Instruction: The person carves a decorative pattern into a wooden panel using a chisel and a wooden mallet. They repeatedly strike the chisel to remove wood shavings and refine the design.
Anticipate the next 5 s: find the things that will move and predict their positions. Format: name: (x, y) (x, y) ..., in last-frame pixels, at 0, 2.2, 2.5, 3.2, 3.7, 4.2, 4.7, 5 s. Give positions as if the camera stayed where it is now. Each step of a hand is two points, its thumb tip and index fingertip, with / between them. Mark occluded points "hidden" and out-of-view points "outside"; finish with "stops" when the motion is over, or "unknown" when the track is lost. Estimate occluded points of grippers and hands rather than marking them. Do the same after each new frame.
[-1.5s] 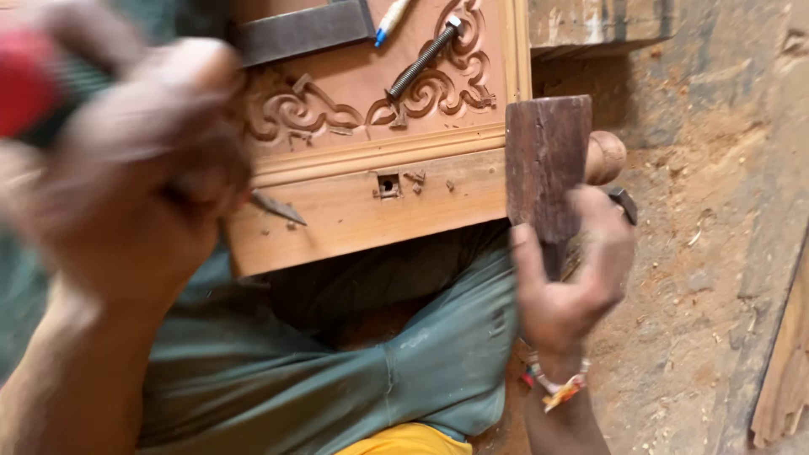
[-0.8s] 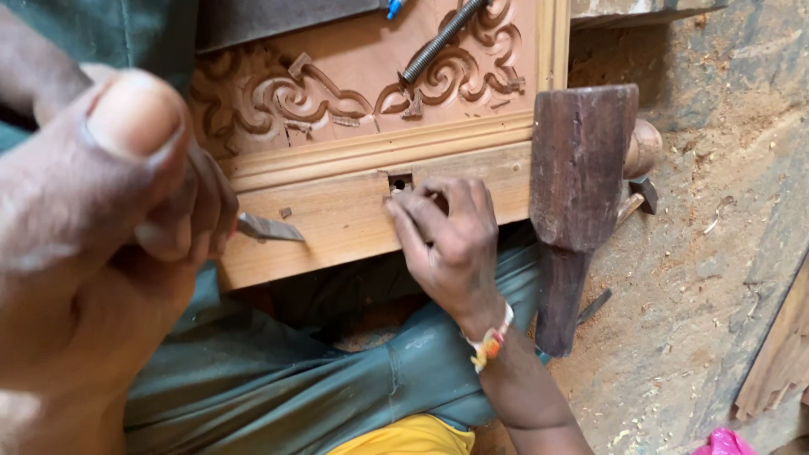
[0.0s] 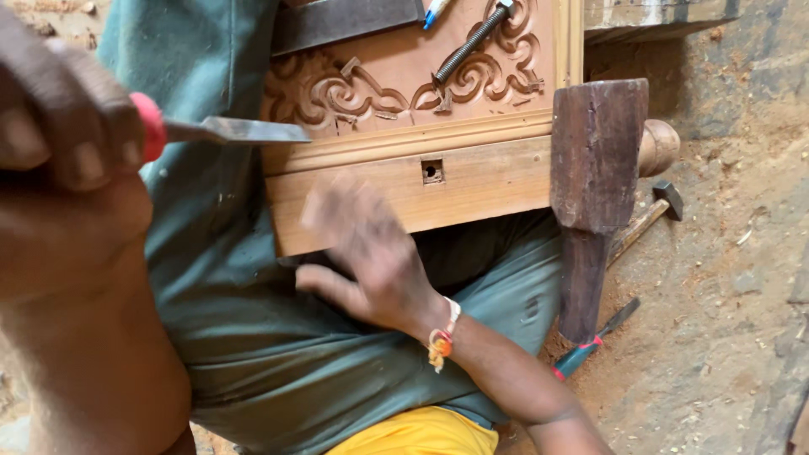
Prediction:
chisel with teal and red handle: (142, 128) (455, 81) (442, 81) (493, 109) (598, 166) (583, 208) (572, 215) (637, 203)
dark wooden mallet: (594, 187) hidden outside (580, 199) (582, 227) outside outside outside
left hand: (46, 27)/(91, 72) outside outside/(469, 15) (617, 99)/(543, 134) (724, 195)/(674, 169) (675, 245)/(617, 221) (663, 243)/(624, 200) (688, 246)/(714, 226)

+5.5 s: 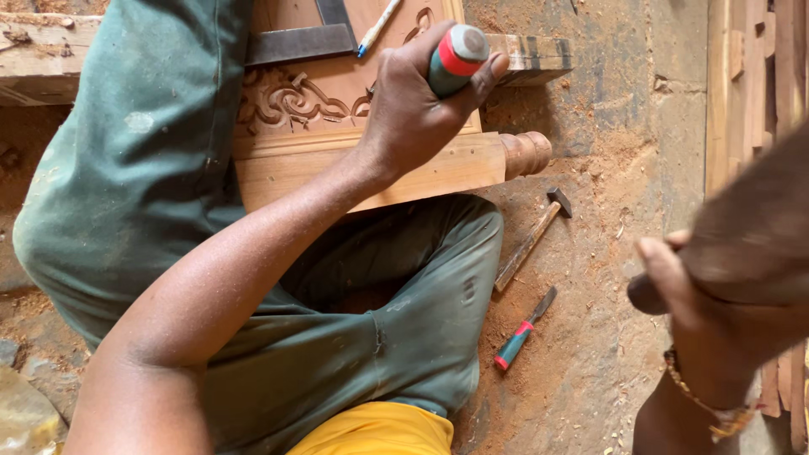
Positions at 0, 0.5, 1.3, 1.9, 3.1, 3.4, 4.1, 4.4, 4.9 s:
chisel with teal and red handle: (446, 73) (449, 110) (455, 83) (452, 84) (455, 87) (460, 116) (460, 111) (436, 56) (451, 93)
dark wooden mallet: (752, 240) (631, 103) (610, 222) (591, 238) (628, 143) (646, 191) (694, 124) (722, 160) (775, 250)
left hand: (500, 72)/(482, 65) (489, 105)/(473, 95) (512, 104)/(480, 58) (515, 99)/(486, 103) (489, 90)/(478, 90) (500, 127)/(483, 127) (490, 127)/(487, 128) (469, 77)/(463, 77) (478, 113)/(474, 110)
right hand: (669, 244)/(691, 235) (625, 166)/(689, 102) (545, 284)/(615, 242) (529, 296)/(574, 261) (569, 219)/(640, 186) (563, 261)/(636, 226) (614, 202)/(698, 162) (636, 234)/(676, 216) (739, 273)/outside

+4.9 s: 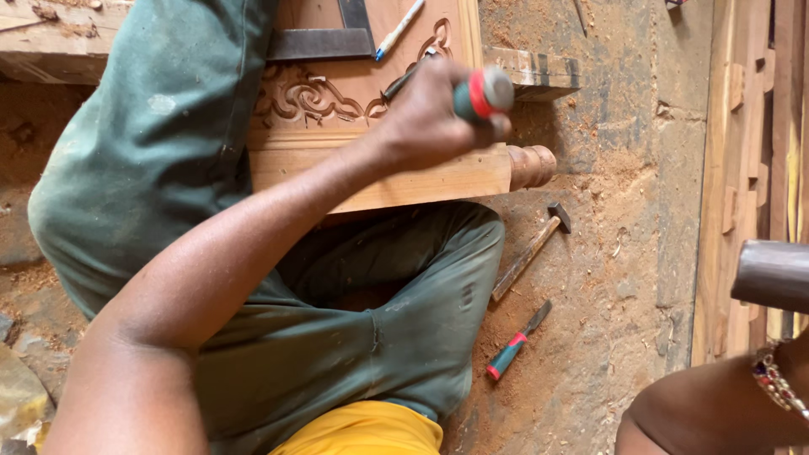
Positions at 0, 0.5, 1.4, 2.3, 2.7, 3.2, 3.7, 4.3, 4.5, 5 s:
chisel with teal and red handle: (466, 101) (427, 60) (486, 84) (491, 115) (484, 65) (497, 129) (514, 88) (484, 78) (495, 104) (485, 57)
dark wooden mallet: (777, 274) (500, 225) (483, 232) (747, 253) (740, 183) (797, 313) (670, 217) (762, 357) (771, 324) (497, 201)
left hand: (492, 122)/(488, 120) (507, 58)/(479, 70) (547, 105)/(527, 89) (530, 131)/(528, 117) (509, 70)/(507, 73) (517, 149)/(512, 136) (541, 113)/(540, 99) (518, 89)/(517, 80) (519, 112)/(525, 96) (509, 100)/(505, 80)
right hand: (740, 295)/outside (485, 285)/(522, 236) (455, 276)/(483, 255) (686, 242)/(750, 209) (626, 270)/(661, 251) (692, 288)/(739, 275) (593, 296)/(617, 295) (717, 327)/(777, 306) (683, 301)/(765, 259) (478, 268)/(494, 252)

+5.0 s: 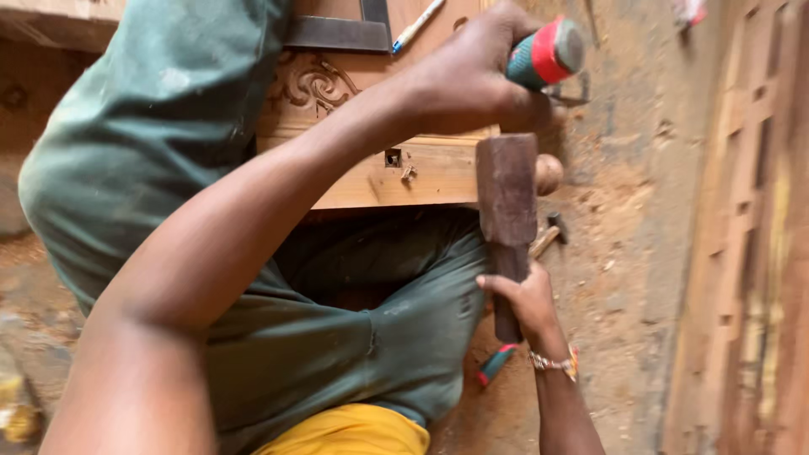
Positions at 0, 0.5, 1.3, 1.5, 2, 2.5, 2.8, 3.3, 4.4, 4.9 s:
chisel with teal and red handle: (523, 67) (349, 34) (372, 107) (332, 145) (346, 137) (329, 132) (303, 135) (327, 152) (336, 126) (315, 133)
dark wooden mallet: (508, 212) (510, 159) (508, 156) (504, 162) (504, 165) (507, 166) (507, 165) (506, 166) (350, 13) (323, 46)
left hand: (544, 115)/(541, 93) (416, 27)/(384, 50) (369, 87)/(355, 95) (307, 120)/(305, 138) (328, 113)/(318, 128) (322, 89)/(313, 110) (262, 94)/(276, 116) (316, 119)/(310, 134) (349, 93)/(337, 109) (306, 97)/(316, 123)
right hand: (483, 278)/(499, 263) (416, 190)/(444, 153) (463, 215)/(527, 188) (462, 217)/(522, 194) (464, 216)/(521, 198) (467, 216)/(508, 202) (467, 216)/(508, 201) (467, 217)/(509, 200) (522, 98)/(602, 21) unknown

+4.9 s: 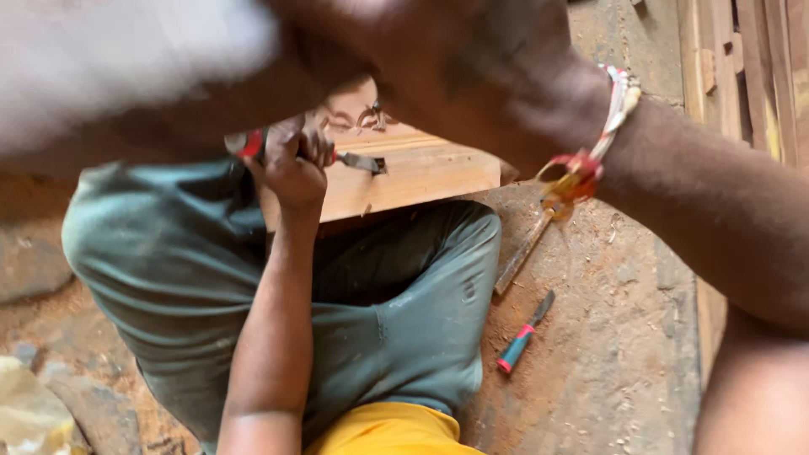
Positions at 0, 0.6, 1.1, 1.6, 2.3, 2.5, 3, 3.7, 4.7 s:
chisel with teal and red handle: (297, 152) (311, 168) (332, 167) (333, 169) (333, 143) (406, 119) (453, 124) (357, 77) (504, 140)
dark wooden mallet: (276, 72) (252, 111) (233, 91) (191, 112) (578, 116) (619, 153) (738, 199) (500, 177) (589, 197)
left hand: (284, 122)/(297, 143) (286, 148)/(313, 158) (304, 152)/(314, 163) (308, 162)/(316, 175) (368, 97)/(356, 125) (455, 83)/(432, 112) (501, 103)/(474, 121) (414, 54)/(385, 71) (517, 156)/(519, 141)

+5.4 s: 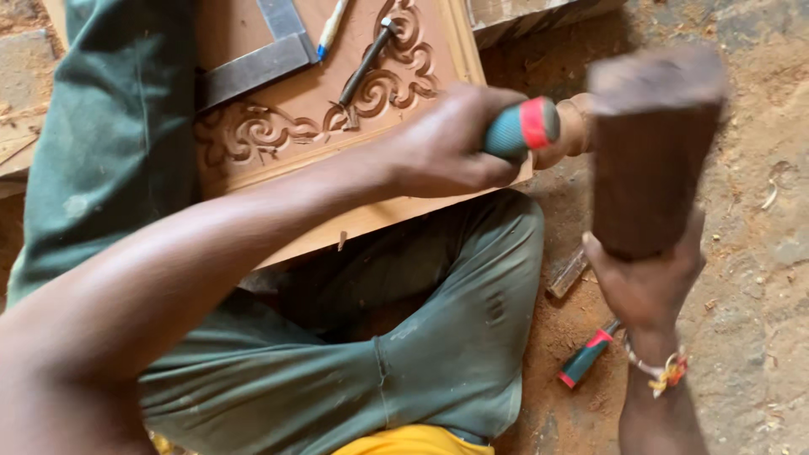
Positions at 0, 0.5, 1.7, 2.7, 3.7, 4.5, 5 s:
chisel with teal and red handle: (499, 136) (503, 158) (483, 86) (320, 119) (327, 80) (334, 109) (289, 63)
dark wooden mallet: (648, 158) (659, 215) (586, 204) (713, 333) (736, 148) (589, 121) (557, 111)
left hand: (516, 164)/(543, 132) (520, 196)/(550, 158) (497, 103)/(509, 55) (381, 125)/(365, 126) (399, 110)/(380, 68) (381, 99)/(378, 95) (353, 31)/(333, 35)
right hand: (588, 229)/(627, 218) (562, 264)/(583, 259) (534, 272)/(573, 243) (580, 274)/(572, 302) (595, 293)/(680, 272) (600, 219)/(681, 211) (517, 223)/(579, 170)

